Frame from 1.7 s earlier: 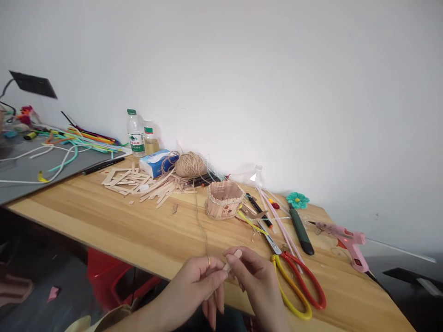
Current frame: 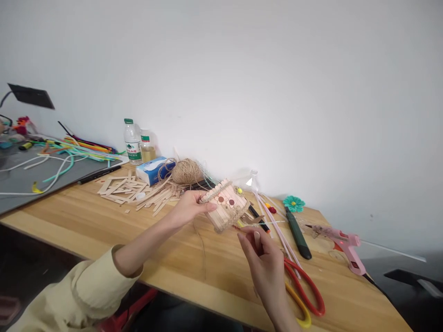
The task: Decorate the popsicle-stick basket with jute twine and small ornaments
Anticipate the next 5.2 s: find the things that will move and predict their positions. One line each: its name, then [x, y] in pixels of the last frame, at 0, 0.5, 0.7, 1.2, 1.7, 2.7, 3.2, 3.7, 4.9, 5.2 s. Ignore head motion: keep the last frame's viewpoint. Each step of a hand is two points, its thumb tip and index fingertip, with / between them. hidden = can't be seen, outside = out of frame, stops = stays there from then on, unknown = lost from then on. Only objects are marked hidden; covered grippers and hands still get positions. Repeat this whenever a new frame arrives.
popsicle-stick basket: [225, 206] [228, 212] [229, 212] [228, 210] [223, 209] [217, 206] [222, 205] [213, 174] [229, 189] [229, 187]
yellow and red pipe cleaners: [248, 229] [248, 229] [248, 229] [248, 229] [248, 229] [240, 217] [255, 178] [248, 180] hidden hidden
left hand: [221, 205]/[219, 205] [219, 217]/[217, 216] [221, 219]/[221, 216] [222, 221]/[222, 220] [210, 214]/[209, 208] [185, 202]/[189, 196] [211, 216]/[220, 182] [213, 176]/[206, 155] [225, 198]/[223, 167] [218, 193]/[220, 176]
right hand: [239, 233]/[239, 232] [237, 230]/[247, 247] [238, 230]/[243, 245] [237, 231]/[246, 245] [256, 224]/[255, 230] [244, 225]/[246, 222] [265, 196]/[268, 192] [260, 193]/[262, 188] [237, 202]/[245, 177] [245, 199]/[243, 178]

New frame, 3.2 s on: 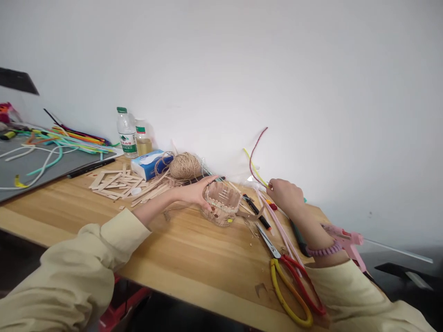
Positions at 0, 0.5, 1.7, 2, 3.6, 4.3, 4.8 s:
popsicle-stick basket: [222, 202] [214, 169] [231, 186] [230, 184] [224, 191] [221, 188] [221, 188]
yellow and red pipe cleaners: [258, 174] [250, 175] hidden hidden [249, 190] stops
left hand: [212, 214]/[221, 178] [214, 172]/[206, 149] [227, 195]/[225, 162] [219, 189]/[222, 172] [219, 186]/[221, 168] unknown
right hand: [267, 193]/[270, 189] [262, 190]/[264, 185] [239, 200]/[248, 174] [247, 196]/[247, 175] [291, 198]/[285, 213] unknown

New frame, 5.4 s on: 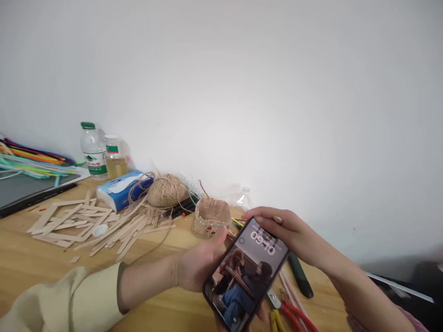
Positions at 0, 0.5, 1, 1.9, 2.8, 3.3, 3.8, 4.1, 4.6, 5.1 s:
wooden popsicle stick: hidden hidden hidden [254, 259] [254, 247] hidden hidden hidden [250, 272] [250, 267]
black smartphone: [246, 275] [230, 228] [232, 229] [231, 232] [233, 238] [231, 234] stops
left hand: [226, 225]/[266, 286] [212, 210]/[248, 229] [212, 214]/[249, 235] [213, 216]/[246, 235] [216, 222]/[248, 247] [214, 219]/[247, 242] [212, 217]/[248, 240] [214, 218]/[247, 243] [213, 218]/[247, 240] [211, 216]/[243, 233]
right hand: [257, 211]/[247, 218] [228, 264]/[251, 221] [267, 237]/[261, 223] [230, 277]/[236, 226] [233, 254]/[238, 217] [247, 255]/[251, 221] [242, 265]/[245, 232] [228, 265]/[232, 229] [231, 290]/[227, 251] [229, 281]/[228, 246]

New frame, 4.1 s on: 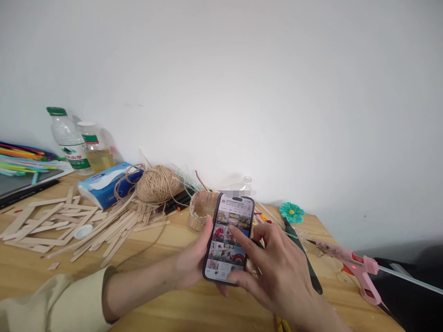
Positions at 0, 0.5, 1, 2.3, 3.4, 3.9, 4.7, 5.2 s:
wooden popsicle stick: hidden [254, 283] [254, 276] [309, 232] hidden hidden hidden hidden
black smartphone: [229, 239] [229, 236] [228, 235] [229, 237] [245, 236] [269, 213] [274, 193] [277, 194]
left hand: [211, 214]/[250, 242] [210, 214]/[250, 239] [207, 212]/[245, 231] [210, 213]/[255, 242] [227, 213]/[267, 242] [238, 212]/[261, 235] [269, 235]/[269, 248] [268, 240]/[269, 253]
right hand: [226, 275]/[231, 229] [231, 308]/[226, 255] [228, 295]/[227, 249] [280, 212]/[265, 210] [260, 198]/[270, 211] [280, 184]/[283, 195] [283, 180]/[283, 177] [286, 183]/[287, 180]

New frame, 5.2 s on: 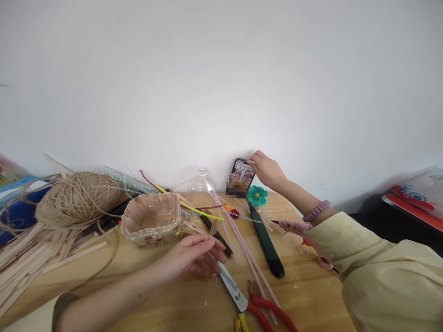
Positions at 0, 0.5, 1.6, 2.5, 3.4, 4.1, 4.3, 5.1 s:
left hand: [218, 238]/[224, 250] [218, 239]/[223, 252] [225, 283]/[225, 294] [223, 284]/[221, 298] stops
right hand: [246, 166]/[247, 162] [247, 166]/[248, 163] [257, 206]/[251, 202] [252, 209]/[244, 204] [259, 177]/[256, 175] [259, 183]/[253, 182] [260, 194]/[257, 194] [262, 196]/[260, 196]

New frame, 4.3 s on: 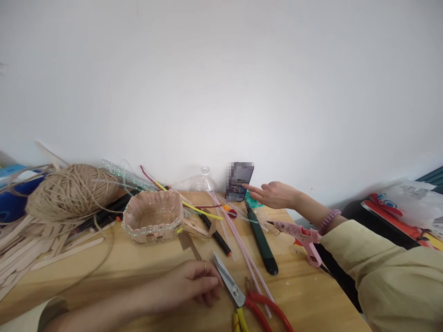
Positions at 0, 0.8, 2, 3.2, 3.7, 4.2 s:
right hand: [259, 195]/[255, 195] [260, 197]/[257, 198] [253, 201]/[249, 199] [249, 208]/[242, 203] [259, 207]/[254, 204] [260, 201]/[258, 202]

